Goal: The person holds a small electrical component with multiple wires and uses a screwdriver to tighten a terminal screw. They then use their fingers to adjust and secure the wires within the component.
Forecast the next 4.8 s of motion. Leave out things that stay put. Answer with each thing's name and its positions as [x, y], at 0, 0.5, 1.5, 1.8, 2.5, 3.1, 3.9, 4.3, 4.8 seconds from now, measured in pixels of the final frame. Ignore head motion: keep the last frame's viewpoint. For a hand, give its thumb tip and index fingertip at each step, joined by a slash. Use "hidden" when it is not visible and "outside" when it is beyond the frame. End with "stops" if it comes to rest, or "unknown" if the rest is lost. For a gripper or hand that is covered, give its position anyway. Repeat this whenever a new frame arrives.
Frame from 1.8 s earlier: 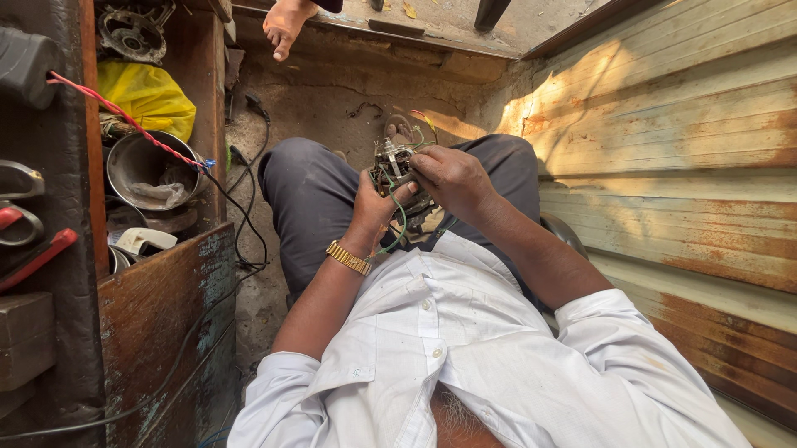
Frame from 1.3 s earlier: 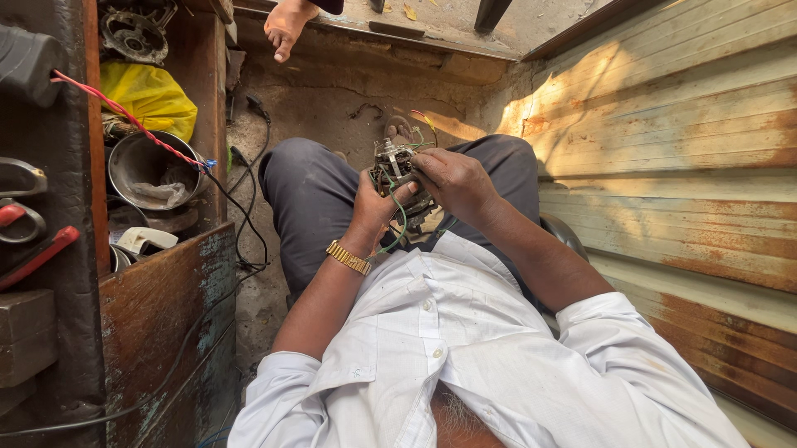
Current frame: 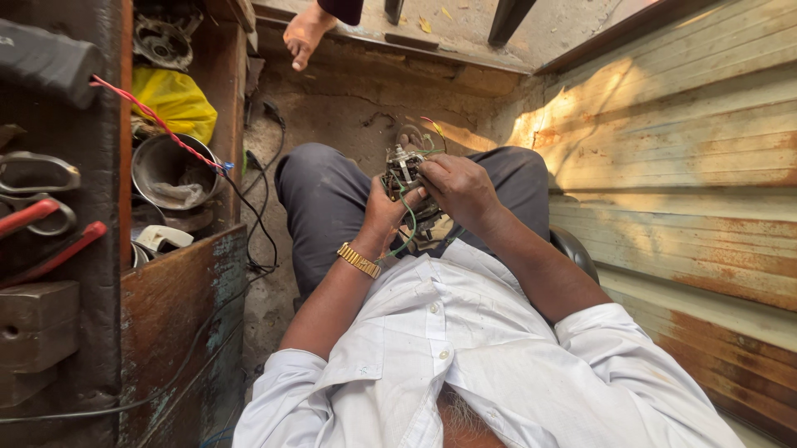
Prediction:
small electric motor with wires: [405, 174] [429, 165] [470, 159] [471, 159] [475, 160] [472, 166] stops
left hand: [434, 176]/[406, 159] [459, 171]/[431, 151] [501, 172]/[471, 152] [501, 168]/[472, 151] [500, 168]/[473, 153] [500, 175]/[470, 155] stops
right hand: [416, 181]/[415, 163] [437, 167]/[438, 153] [479, 157]/[486, 147] [480, 157]/[486, 145] [480, 151]/[488, 133] [483, 161]/[490, 142] [487, 162]/[498, 151] [483, 166]/[499, 156] [490, 169]/[498, 161]

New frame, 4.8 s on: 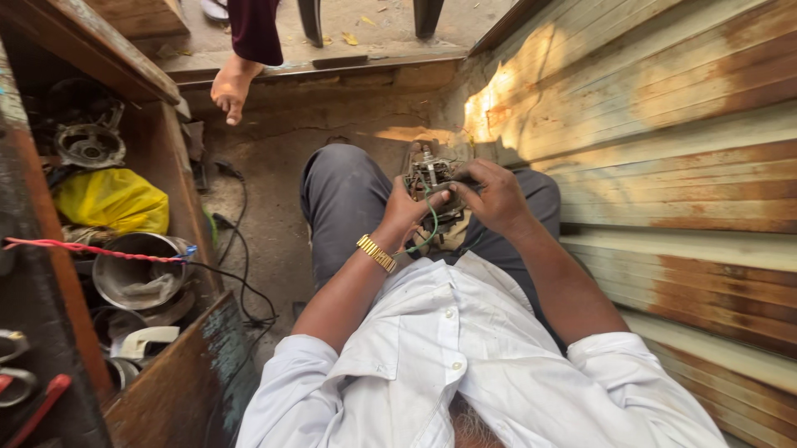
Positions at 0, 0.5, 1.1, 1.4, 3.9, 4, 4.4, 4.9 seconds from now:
small electric motor with wires: [430, 178] [429, 180] [431, 179] [431, 177] outside outside outside outside

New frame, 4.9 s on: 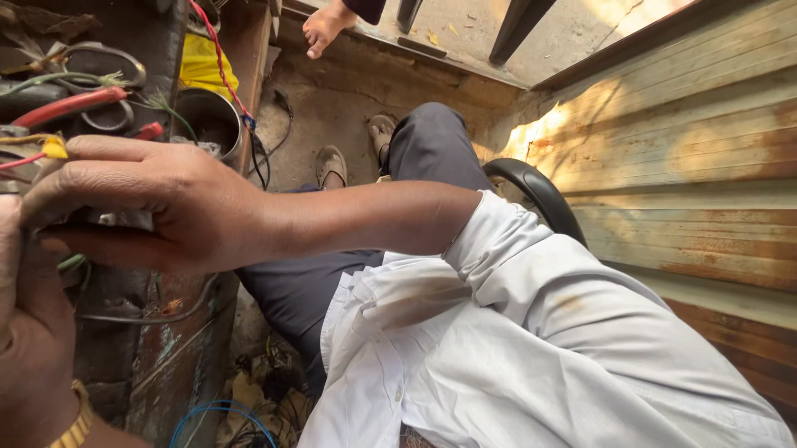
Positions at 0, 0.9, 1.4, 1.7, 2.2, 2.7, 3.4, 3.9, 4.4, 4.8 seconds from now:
small electric motor with wires: [19, 187] outside outside outside outside outside [6, 207] [30, 213] [15, 205] [30, 214]
small black tool: [208, 177] [349, 218] [437, 354] [338, 311] [140, 223] [140, 211] hidden hidden hidden hidden
left hand: [47, 264]/[22, 225] [34, 227]/[21, 197] [53, 214]/[14, 197] [61, 209]/[23, 194] [43, 207]/outside [36, 211]/outside [50, 271]/[26, 240] [48, 287]/[32, 256] [46, 275]/[29, 247] [41, 277]/[24, 249]
right hand: [69, 249]/[40, 224] [316, 235]/[315, 198] [427, 351]/[403, 318] [356, 315]/[329, 294] [103, 220]/[67, 200] [92, 207]/[56, 190] [98, 261]/[40, 228] [94, 259]/[33, 226] [83, 277]/[48, 242] [164, 304]/[135, 278]

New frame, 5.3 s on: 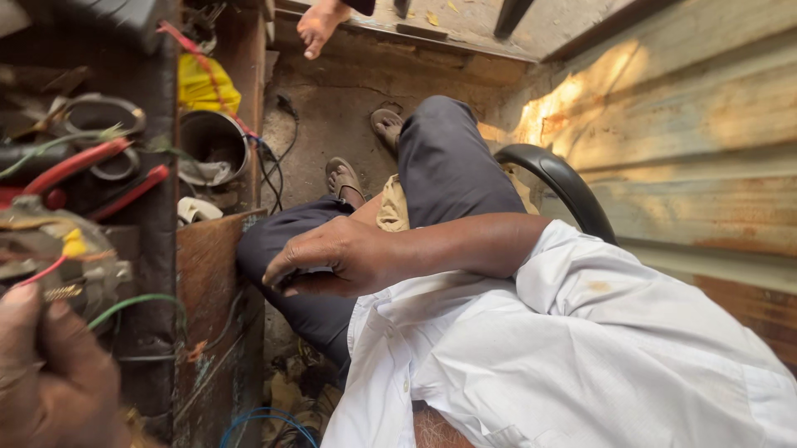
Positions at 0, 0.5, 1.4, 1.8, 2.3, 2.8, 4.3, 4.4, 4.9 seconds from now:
small electric motor with wires: [52, 261] [52, 258] [36, 263] [43, 258] [50, 251] outside outside stops
left hand: [65, 329]/[44, 302] [63, 316]/[44, 292] [57, 306]/[41, 287] [65, 294]/[53, 275] [81, 283]/[62, 269] [96, 232]/[51, 220] [117, 262]/[65, 239] [104, 256]/[61, 236] [105, 257]/[69, 236]
right hand: [293, 293]/[270, 280] [312, 282]/[294, 265] [296, 285]/[279, 268] [291, 292]/[273, 278] [302, 281]/[285, 264] [191, 222]/[180, 181] [137, 270]/[91, 248] [127, 283]/[79, 255] [110, 273]/[62, 240]

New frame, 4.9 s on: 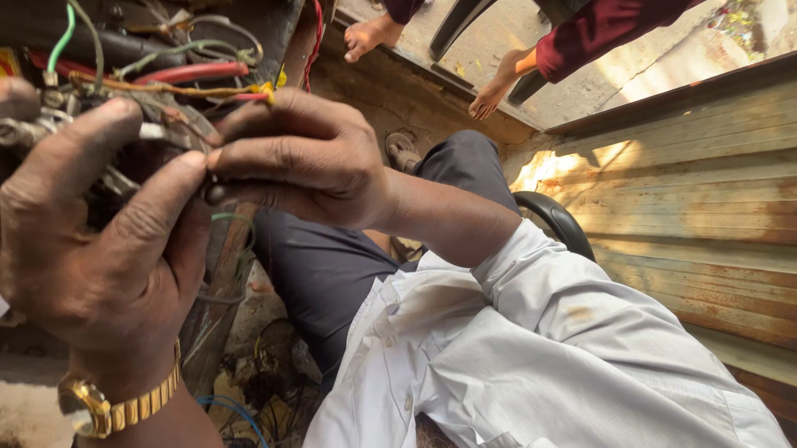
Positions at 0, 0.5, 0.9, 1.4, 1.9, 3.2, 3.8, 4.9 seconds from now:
small electric motor with wires: [131, 149] [138, 159] [140, 162] [136, 163] [136, 162] [129, 160] [129, 158] [150, 161]
left hand: [219, 187]/[199, 157] [201, 191]/[182, 164] [166, 222]/[167, 191] [163, 224]/[160, 190] [158, 239]/[153, 198] [151, 246]/[115, 207] [158, 242]/[126, 202] [168, 239]/[144, 205]
right hand: [225, 203]/[212, 156] [229, 218]/[216, 172] [226, 210]/[214, 175] [224, 207]/[214, 178] [218, 203]/[209, 175] [238, 211]/[198, 182] [247, 199]/[204, 176] [232, 205]/[203, 179]

